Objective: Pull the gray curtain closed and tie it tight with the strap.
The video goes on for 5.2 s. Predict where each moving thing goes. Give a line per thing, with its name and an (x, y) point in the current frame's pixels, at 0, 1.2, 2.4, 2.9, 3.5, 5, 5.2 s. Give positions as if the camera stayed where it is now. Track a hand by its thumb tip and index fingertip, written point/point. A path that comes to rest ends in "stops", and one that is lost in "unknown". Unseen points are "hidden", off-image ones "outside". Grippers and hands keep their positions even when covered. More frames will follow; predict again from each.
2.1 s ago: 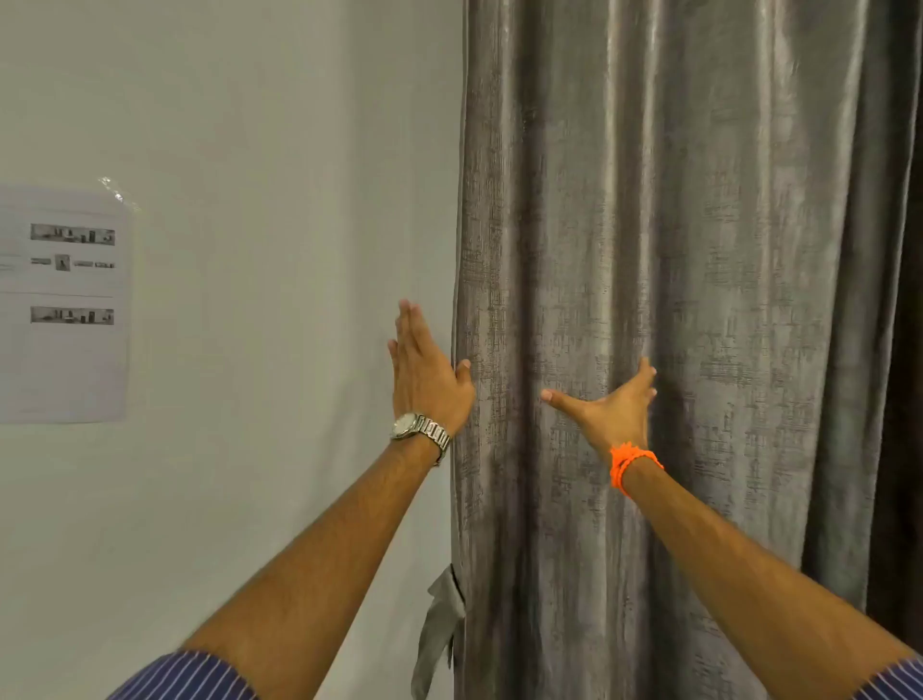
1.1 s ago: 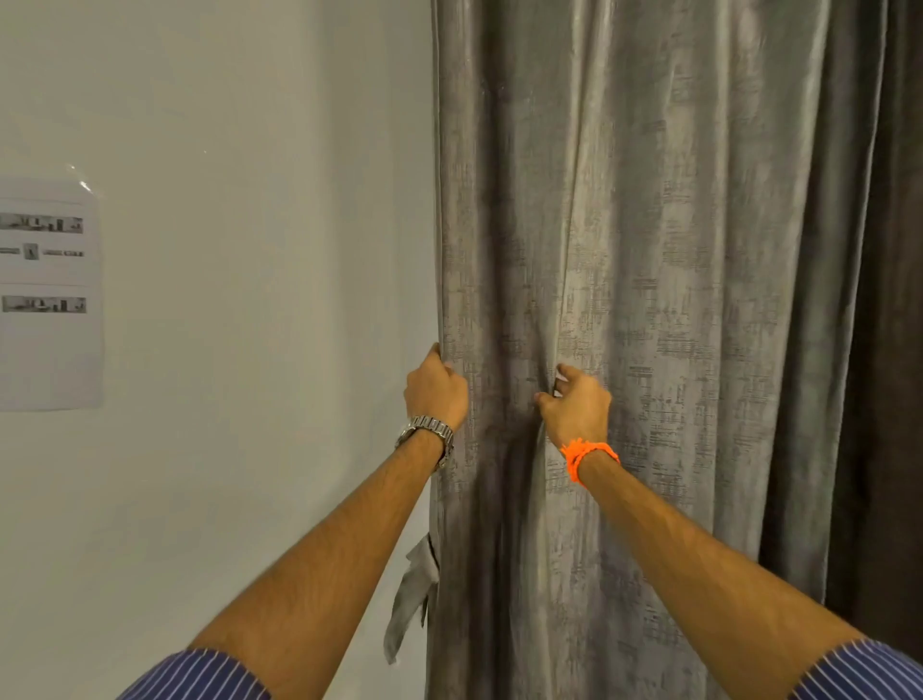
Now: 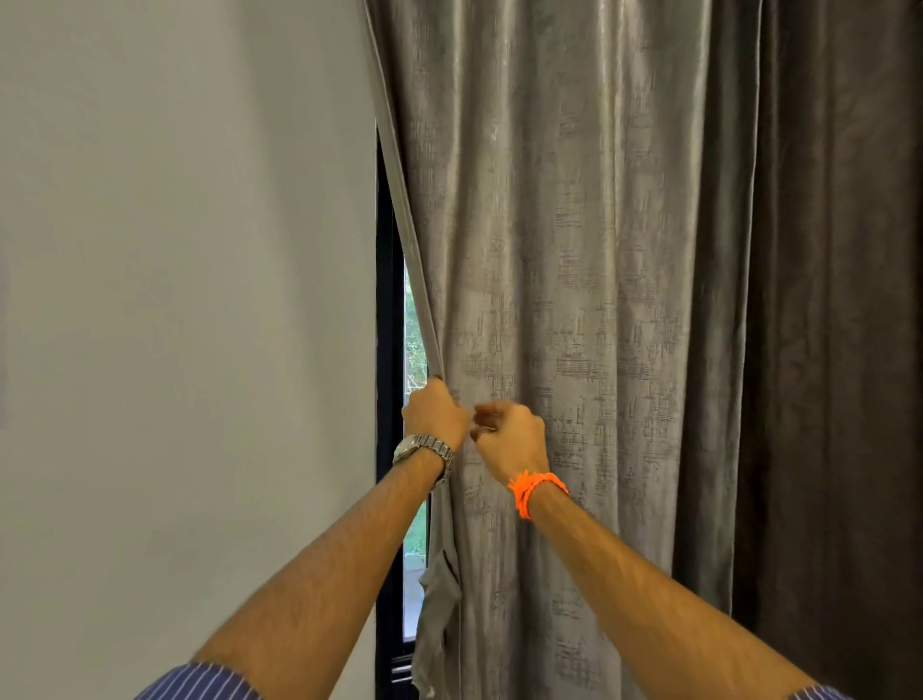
gray curtain: (577, 361) (593, 403) (605, 405) (624, 387) (643, 376) (598, 381) (605, 381)
gray fabric strap: (434, 613) (466, 551) (517, 544) (568, 518) (602, 496) (548, 536) (547, 529)
left hand: (451, 398)/(444, 397) (488, 392)/(485, 419) (550, 419)/(534, 431) (553, 416)/(547, 421) (594, 401)/(584, 409) (558, 431)/(552, 437) (552, 428)/(545, 435)
right hand: (478, 431)/(472, 416) (550, 425)/(597, 425) (522, 465)/(521, 444) (624, 412)/(657, 407) (645, 439)/(665, 423) (565, 484)/(541, 459) (610, 467)/(587, 446)

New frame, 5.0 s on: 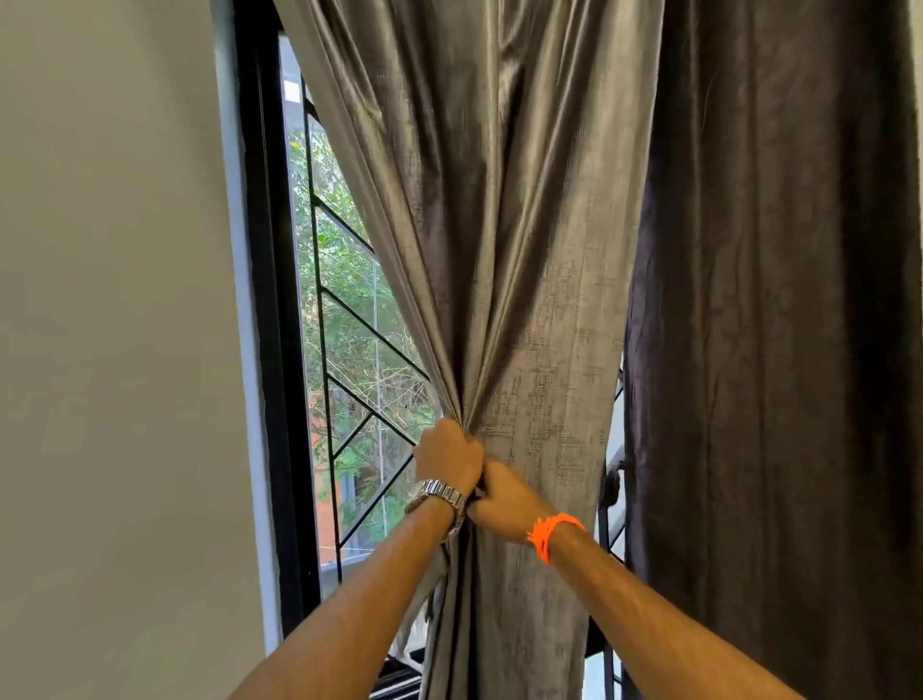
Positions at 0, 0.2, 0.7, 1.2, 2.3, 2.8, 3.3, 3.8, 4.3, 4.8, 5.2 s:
gray curtain: (512, 368) (520, 367) (527, 366) (512, 367) (481, 352) (468, 353) (474, 353) (464, 343) (447, 304) (435, 301) (438, 312)
gray fabric strap: (427, 585) (421, 579) (434, 570) (437, 575) hidden hidden (440, 598) (438, 577) (435, 562) (430, 566) (426, 570)
left hand: (465, 432)/(459, 441) (460, 429)/(453, 438) (460, 428)/(453, 439) (470, 421)/(464, 444) (507, 451)/(475, 442) (475, 465)/(464, 454) (499, 508)/(487, 455) (415, 248)/(376, 197) (417, 226)/(330, 159) (365, 216)/(357, 222) (357, 211)/(373, 187)
right hand: (476, 495)/(450, 467) (528, 470)/(501, 447) (576, 430)/(622, 417) (558, 443)/(569, 423) unknown

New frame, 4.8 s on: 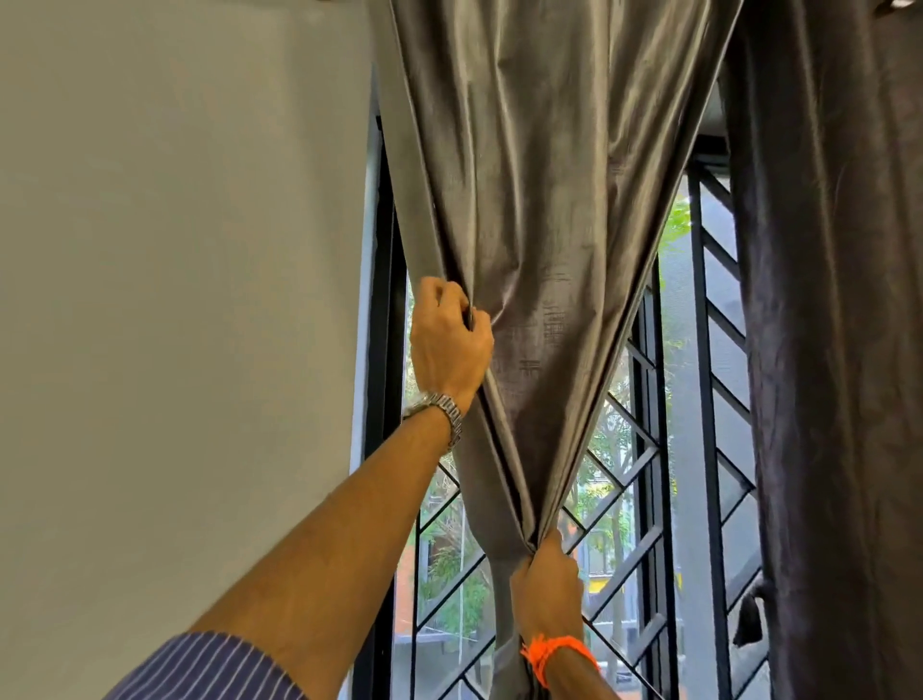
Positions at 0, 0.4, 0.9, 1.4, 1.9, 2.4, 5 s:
gray curtain: (534, 390) (536, 400) (540, 403) (531, 398) (514, 383) (495, 365) (496, 359)
gray fabric strap: (514, 681) (509, 685) (504, 690) (496, 694) (467, 675) hidden hidden
left hand: (475, 310)/(467, 315) (467, 304)/(483, 284) (480, 303)/(488, 292) (485, 307)/(492, 295) (494, 305)/(494, 283) (534, 251)/(508, 303) (494, 262)/(488, 284)
right hand: (532, 555)/(555, 519) (530, 557)/(548, 527) (519, 552)/(533, 535) (508, 459)/(550, 433) (519, 356)/(577, 336) (489, 370)/(518, 314) (486, 320)/(517, 256)

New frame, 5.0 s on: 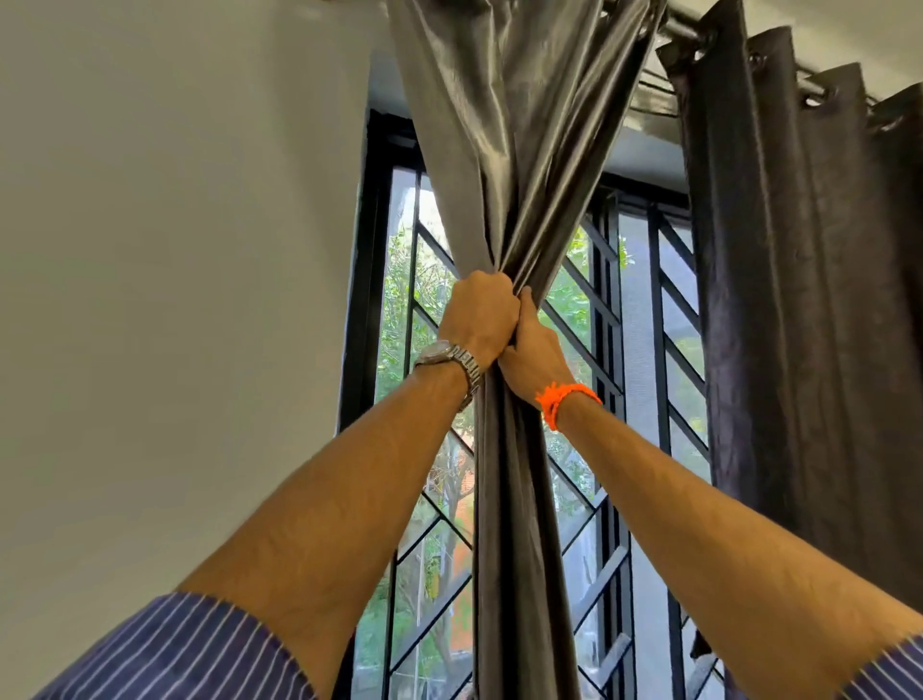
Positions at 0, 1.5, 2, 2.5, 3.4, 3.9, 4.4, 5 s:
gray curtain: (505, 382) (278, 425) (393, 443) (407, 466) (378, 492) (372, 513) (380, 516) (387, 536)
left hand: (509, 285)/(498, 306) (306, 285)/(307, 300) (389, 358)/(399, 392) (401, 450)/(389, 447) (427, 523)/(386, 518) (389, 562)/(360, 527) (400, 562)/(363, 545) (403, 686)/(394, 675)

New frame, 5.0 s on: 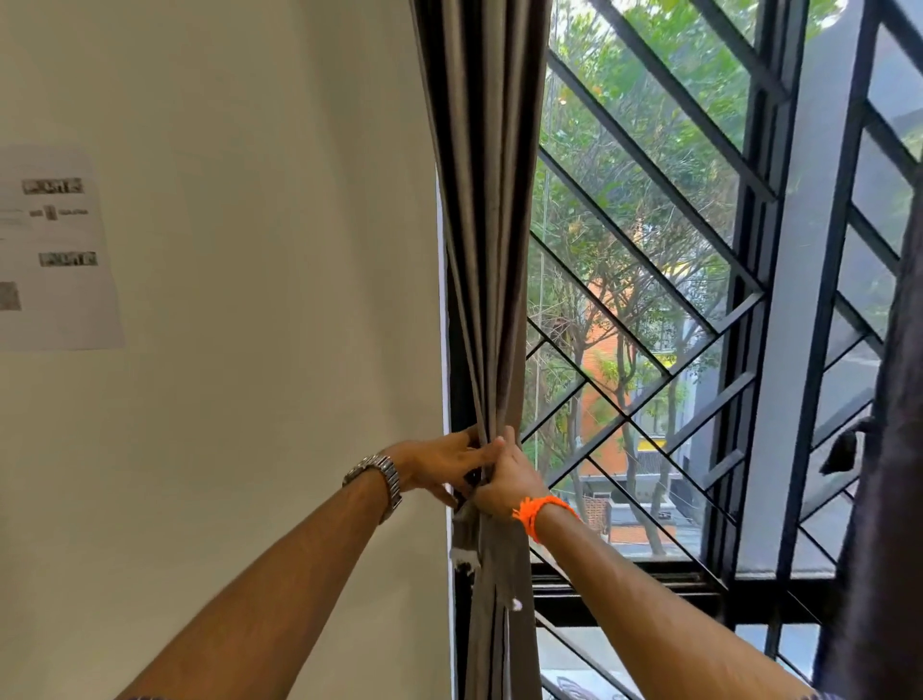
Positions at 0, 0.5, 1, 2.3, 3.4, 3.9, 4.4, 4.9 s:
gray curtain: (490, 346) (487, 332) (469, 331) (486, 341) (474, 366) (471, 388) (440, 382) (433, 380)
gray fabric strap: (470, 531) (488, 511) (465, 485) (482, 497) (491, 471) (456, 483) (416, 460) (426, 479)
left hand: (505, 448)/(502, 446) (494, 507)/(486, 477) (449, 494)/(430, 468) (472, 455)/(467, 462) (474, 464)/(480, 470) (463, 448)/(461, 461) (400, 465)/(406, 461) (402, 480)/(411, 464)
right hand: (469, 498)/(489, 437) (488, 494)/(492, 457) (488, 494)/(475, 484) (500, 474)/(497, 455) (495, 474)/(501, 462) (459, 507)/(453, 510) (429, 434)/(430, 443) (419, 441)/(425, 434)

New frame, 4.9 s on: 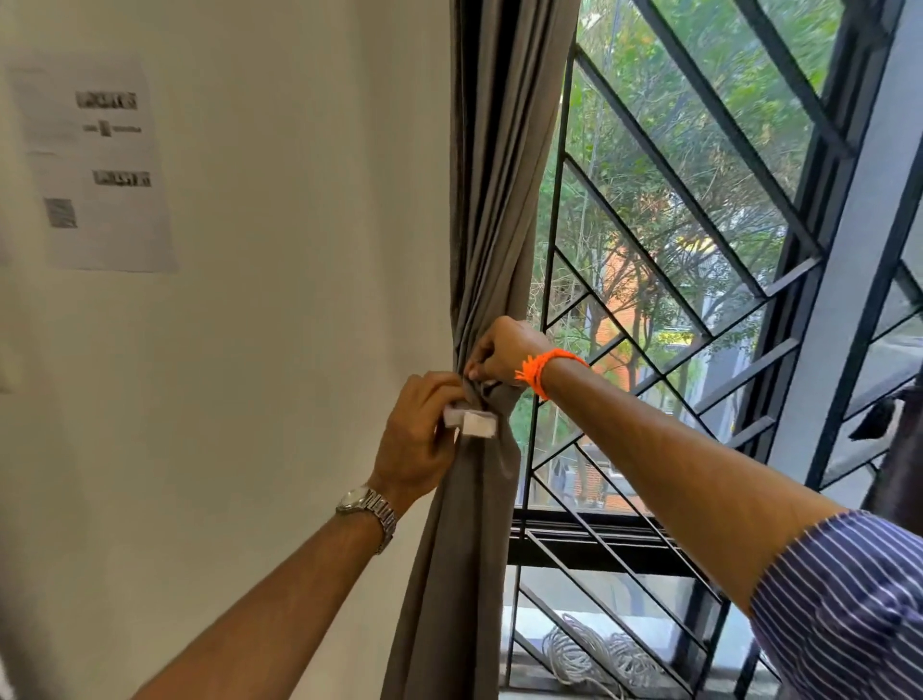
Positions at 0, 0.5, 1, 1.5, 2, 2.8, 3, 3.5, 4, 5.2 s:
gray curtain: (487, 318) (496, 321) (475, 324) (491, 333) (485, 335) (513, 348) (520, 351) (522, 359) (519, 359) (538, 336)
gray fabric strap: (475, 411) (511, 430) (492, 409) (497, 393) (477, 390) (503, 418) (515, 420) (515, 420) (527, 419) hidden
left hand: (456, 409)/(465, 395) (491, 415)/(502, 409) (487, 414)/(478, 390) (493, 419)/(487, 414) (496, 435)/(487, 427) (499, 419)/(502, 418) (517, 431)/(511, 432) (516, 432)/(512, 435) (518, 432)/(520, 422) (602, 394)/(592, 376)
right hand: (467, 377)/(472, 372) (497, 370)/(494, 378) (516, 377)/(524, 366) (507, 385)/(499, 383) (482, 382)/(489, 374) (508, 420)/(504, 397) (525, 419)/(517, 399) (534, 450)/(526, 430) (547, 444)/(539, 434) (605, 422)/(614, 399)

